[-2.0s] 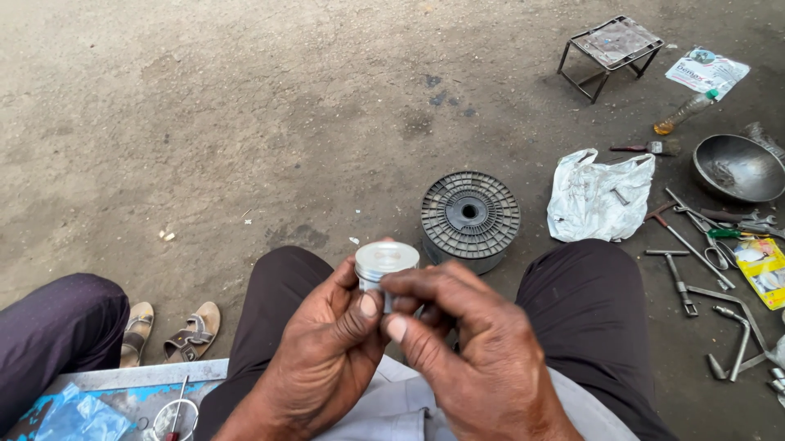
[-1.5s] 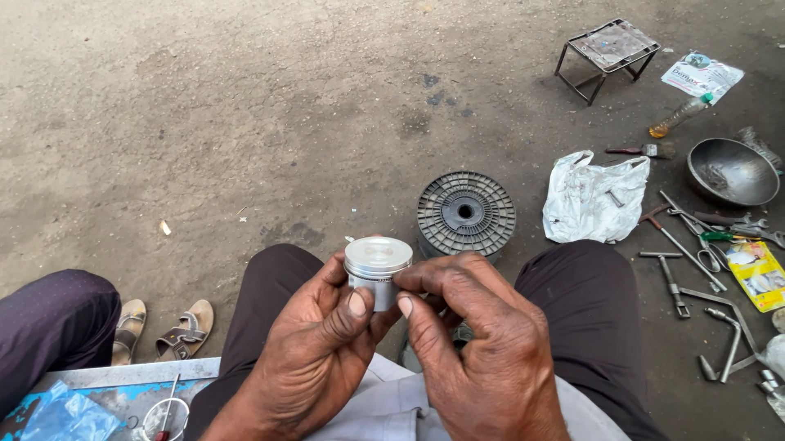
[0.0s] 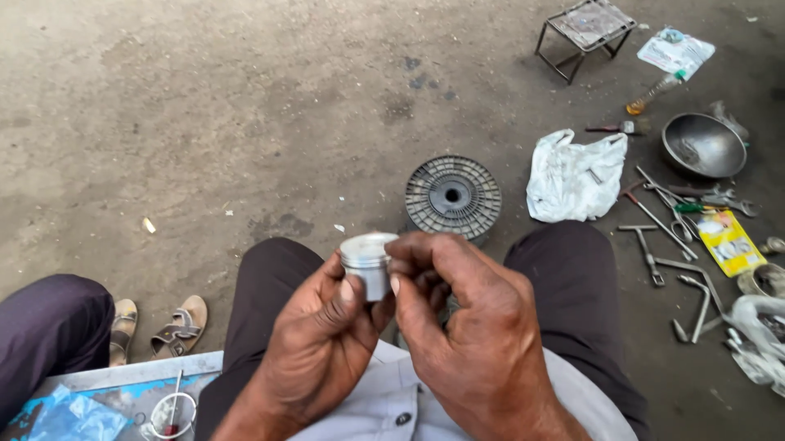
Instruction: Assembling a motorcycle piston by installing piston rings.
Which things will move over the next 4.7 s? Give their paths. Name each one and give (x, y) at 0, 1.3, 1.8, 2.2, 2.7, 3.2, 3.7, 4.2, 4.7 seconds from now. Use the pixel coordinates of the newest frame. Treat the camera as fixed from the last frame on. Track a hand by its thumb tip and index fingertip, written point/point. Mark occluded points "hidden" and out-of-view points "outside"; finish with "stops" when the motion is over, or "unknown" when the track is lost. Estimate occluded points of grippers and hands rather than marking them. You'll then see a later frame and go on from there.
silver piston with wrist pin: (369, 263) (356, 249) (362, 252) (363, 266) (367, 266) (372, 269) (370, 271) (368, 276) (384, 265)
left hand: (350, 278)/(377, 246) (337, 270)/(361, 232) (331, 266)/(367, 225) (331, 268)/(376, 234) (332, 271)/(377, 237) (343, 276)/(375, 236) (324, 269)/(378, 246) (321, 265)/(378, 261) (339, 278)/(408, 256)
right hand: (399, 286)/(399, 252) (386, 280)/(384, 240) (406, 278)/(401, 251) (395, 281)/(396, 261) (399, 275)/(402, 265) (404, 277)/(409, 256) (404, 275)/(409, 260) (416, 280)/(414, 248) (374, 317)/(412, 244)

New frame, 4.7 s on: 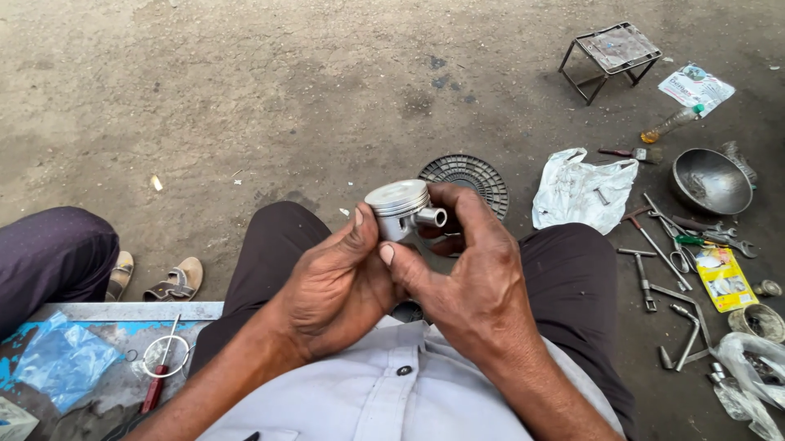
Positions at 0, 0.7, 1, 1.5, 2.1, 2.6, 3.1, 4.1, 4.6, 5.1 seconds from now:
silver piston with wrist pin: (399, 208) (390, 243) (393, 242) (387, 253) (377, 263) (392, 253) (382, 238) (388, 242) (386, 241) (381, 245)
left hand: (359, 208)/(421, 203) (374, 277)/(391, 208) (379, 279)/(395, 211) (362, 289)/(390, 220) (361, 256)/(377, 231) (370, 280)/(394, 219) (368, 264)/(383, 212) (371, 269)/(392, 211) (370, 274)/(390, 216) (364, 266)/(382, 221)
right hand: (383, 254)/(425, 198) (415, 288)/(404, 214) (395, 282)/(405, 219) (399, 291)/(398, 226) (380, 301)/(385, 235) (401, 279)/(404, 224) (391, 267)/(394, 217) (407, 245)/(396, 228) (402, 252)/(399, 223) (387, 276)/(397, 224)

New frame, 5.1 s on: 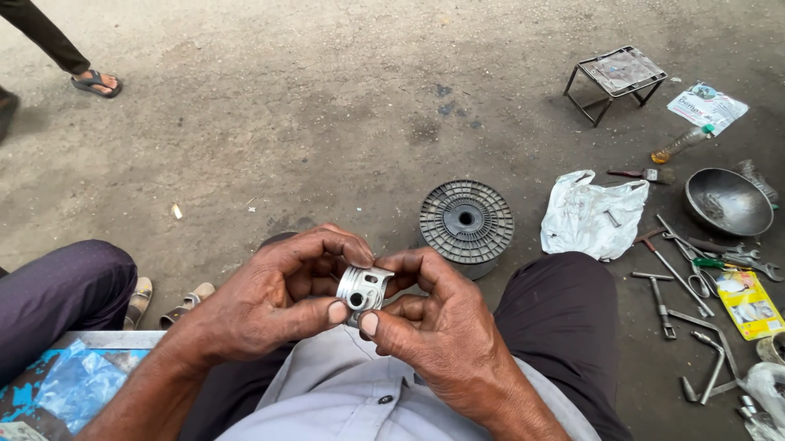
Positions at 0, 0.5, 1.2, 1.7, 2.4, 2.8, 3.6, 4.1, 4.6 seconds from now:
silver piston with wrist pin: (363, 292) (357, 302) (360, 300) (361, 286) (367, 275) (352, 282) (361, 273) (363, 279) (365, 271)
left hand: (345, 313)/(365, 269) (336, 311)/(362, 276) (342, 283)/(361, 268) (336, 275)/(364, 255) (347, 284)/(371, 255) (324, 285)/(345, 231) (334, 289)/(352, 253) (338, 298)/(351, 259) (356, 303)/(347, 259)
right hand: (367, 322)/(380, 270) (362, 331)/(373, 278) (366, 335)/(373, 278) (369, 328)/(365, 270) (363, 313)/(379, 268) (360, 298)/(374, 237) (368, 301)/(373, 252) (375, 296)/(375, 264) (368, 289)/(381, 253)

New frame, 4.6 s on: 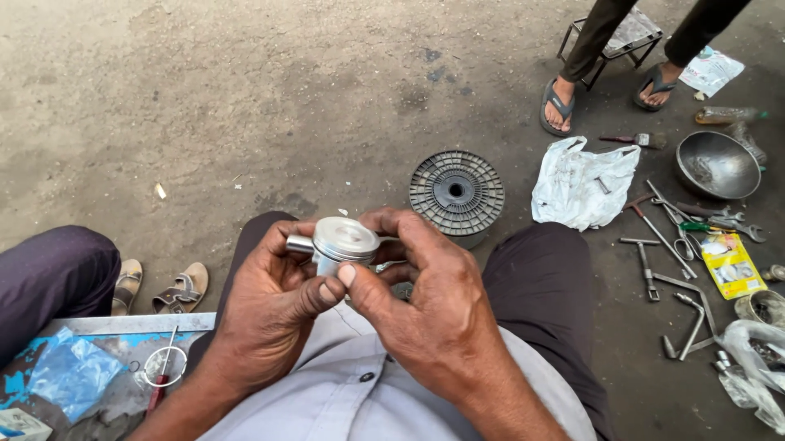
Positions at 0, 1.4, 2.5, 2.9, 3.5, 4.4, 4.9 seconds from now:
silver piston with wrist pin: (343, 247) (333, 241) (342, 254) (338, 255) (330, 254) (352, 256) (374, 249)
left hand: (334, 283)/(325, 234) (286, 248)/(325, 253) (298, 247)/(356, 240) (296, 248)/(353, 235) (284, 247)/(346, 238) (298, 258)/(346, 234) (165, 380)/(175, 341)
right hand: (346, 269)/(361, 228) (362, 258)/(360, 243) (366, 255)/(373, 231) (370, 254)/(365, 239) (349, 267)/(351, 229) (335, 291)/(365, 224) (374, 273)/(392, 216)

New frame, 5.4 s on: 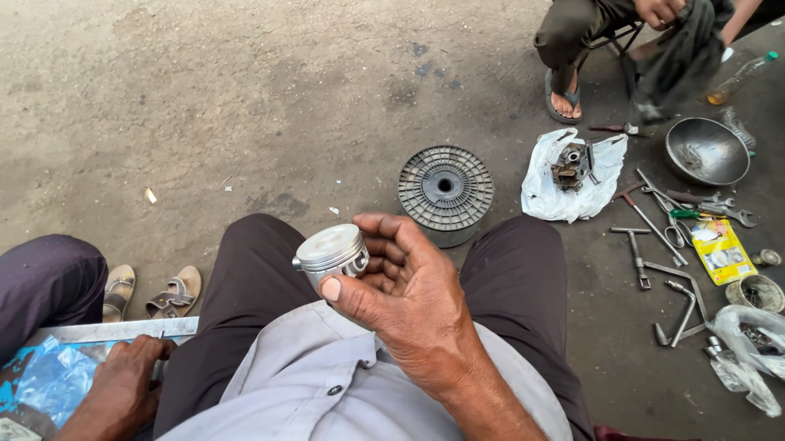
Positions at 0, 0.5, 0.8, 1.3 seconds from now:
thin metal piston ring: (154, 366) (157, 366) (134, 370) (136, 356)
left hand: (161, 384)/(169, 348) (164, 384)/(169, 373) (140, 356)/(128, 372) (136, 341)/(140, 332)
right hand: (326, 284)/(356, 223) (334, 281)/(360, 221) (334, 279)/(360, 220) (335, 269)/(361, 212)

